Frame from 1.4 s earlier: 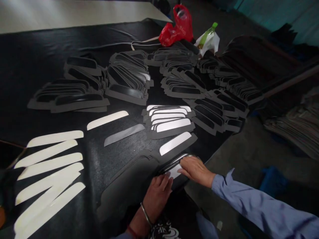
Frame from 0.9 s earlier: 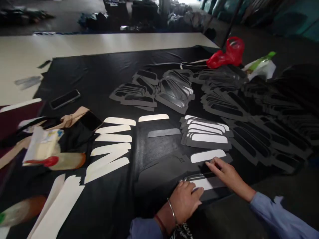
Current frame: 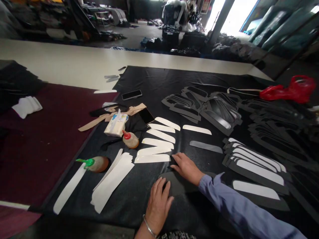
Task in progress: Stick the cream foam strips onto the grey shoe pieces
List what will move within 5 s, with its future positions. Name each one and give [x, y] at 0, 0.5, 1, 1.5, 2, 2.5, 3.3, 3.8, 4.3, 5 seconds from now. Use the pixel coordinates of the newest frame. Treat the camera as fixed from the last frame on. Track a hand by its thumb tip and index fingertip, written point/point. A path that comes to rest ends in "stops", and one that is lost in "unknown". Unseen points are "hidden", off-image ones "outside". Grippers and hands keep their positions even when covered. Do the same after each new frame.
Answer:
cream foam strip: [153, 159] [153, 161] [154, 169] [180, 202] [181, 180] [179, 179] [180, 176] stops
left hand: [168, 195]/[170, 183] [161, 184]/[161, 177] [166, 173]/[163, 166] [170, 208]/[175, 192] [170, 197]/[170, 185] [170, 193]/[170, 182] [169, 192]/[173, 181] [169, 191]/[173, 181] [169, 193]/[176, 182] [169, 190]/[175, 177]
right hand: [173, 166]/[172, 159] [170, 164]/[169, 160] [174, 196]/[176, 192] [184, 204]/[179, 192] [188, 185]/[183, 177] [185, 182]/[181, 175] [196, 177]/[196, 171] [198, 173]/[199, 178] [198, 172]/[198, 176] [177, 181]/[173, 164]

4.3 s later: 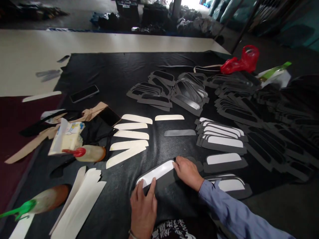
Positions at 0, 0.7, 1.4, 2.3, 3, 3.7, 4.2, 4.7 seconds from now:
cream foam strip: [156, 173] [154, 173] [155, 173] [154, 173] [154, 172] [153, 175] [161, 184] [168, 188]
grey shoe piece: [159, 179] [155, 179] [155, 179] [154, 179] [154, 178] [155, 181] [162, 190] [169, 196]
left hand: [149, 194]/[155, 180] [148, 193]/[151, 177] [137, 180]/[137, 184] [142, 178]/[142, 181] [141, 177]/[143, 181] [139, 180]/[139, 179] [141, 188]/[140, 181] [148, 189]/[147, 183]
right hand: [175, 162]/[176, 166] [156, 179]/[149, 163] [155, 179]/[149, 162] unknown

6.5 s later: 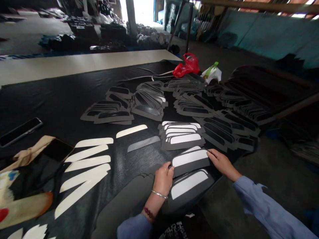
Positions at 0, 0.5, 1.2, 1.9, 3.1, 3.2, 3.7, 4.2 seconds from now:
cream foam strip: [190, 157] [197, 152] [191, 155] stops
cream foam strip: [79, 193] [79, 193] [79, 193] [76, 196] [113, 165] [112, 170] [117, 207] outside
grey shoe piece: [122, 206] [122, 206] [93, 235] hidden [93, 237] stops
cream foam strip: [85, 177] [85, 177] [85, 177] [85, 177] [96, 180] stops
left hand: [172, 168]/[172, 163] [145, 197]/[131, 180] [122, 219]/[111, 196] [105, 228]/[94, 215] [88, 192]/[94, 190] [93, 194]/[94, 191] outside/[105, 229] outside
right hand: [207, 153]/[205, 155] [174, 150]/[172, 149] [146, 184]/[137, 180] [77, 194]/[80, 193] [113, 161]/[113, 159] [110, 167]/[112, 164] outside/[113, 228] [125, 236]/[116, 230]

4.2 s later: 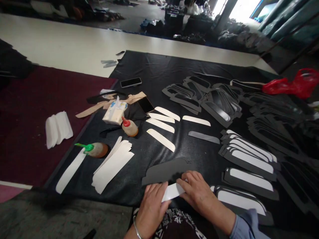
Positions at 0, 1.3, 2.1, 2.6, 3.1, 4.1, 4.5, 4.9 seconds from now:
cream foam strip: [173, 191] [174, 169] [166, 170] [173, 169] stops
grey shoe piece: [167, 171] [167, 171] [160, 181] [172, 177] [176, 174] stops
left hand: [165, 199]/[168, 183] [157, 180]/[158, 171] [161, 180]/[160, 176] [157, 181]/[162, 173] [158, 182]/[163, 173] [159, 181]/[164, 174] stops
right hand: [182, 191]/[177, 181] [173, 173]/[169, 166] [172, 176]/[168, 169] [189, 171]/[188, 166] [192, 168]/[194, 172] [192, 166]/[193, 170] stops

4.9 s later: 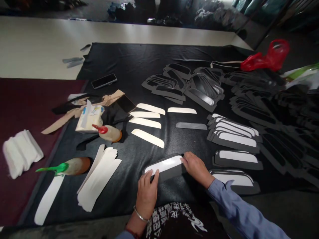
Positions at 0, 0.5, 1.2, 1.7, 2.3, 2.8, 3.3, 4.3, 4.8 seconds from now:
cream foam strip: [163, 165] [164, 165] [164, 166] [158, 166] [162, 163] [183, 152] [231, 155] [234, 158] [234, 158]
grey shoe piece: [165, 171] [165, 171] [164, 173] [160, 174] [161, 170] [183, 155] [229, 159] [233, 163] [233, 163]
cream foam strip: [148, 137] [148, 137] [148, 137] [148, 137] [148, 137] [148, 137] [148, 137] [146, 160] [167, 183]
left hand: [152, 181]/[158, 171] [153, 181]/[158, 172] [153, 181]/[158, 171] [152, 183]/[156, 171] [151, 194]/[152, 186] [159, 186]/[164, 177] [160, 184]/[161, 175] [159, 175]/[158, 164] [157, 192]/[159, 183]
right hand: [182, 158]/[184, 161] [182, 159]/[187, 162] [163, 150]/[159, 146] [158, 168]/[154, 158] [166, 179]/[160, 160] [191, 162]/[179, 151] [234, 167]/[231, 151] [159, 175]/[163, 173] [169, 198]/[163, 186]

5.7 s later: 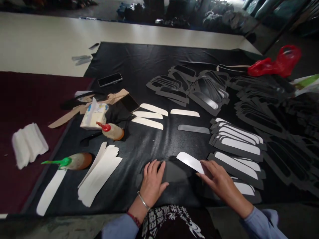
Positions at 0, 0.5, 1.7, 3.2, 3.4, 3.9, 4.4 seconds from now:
cream foam strip: [194, 164] [169, 169] [163, 170] stops
grey shoe piece: [169, 173] [165, 176] stops
left hand: [165, 182]/[165, 163] [151, 188]/[149, 183] [152, 183]/[154, 174] [151, 186]/[158, 175] [151, 186]/[158, 174] [151, 186]/[158, 174] [154, 186]/[159, 173]
right hand: [199, 173]/[199, 163] [173, 173]/[170, 165] [174, 171]/[173, 161] [183, 163]/[186, 167] stops

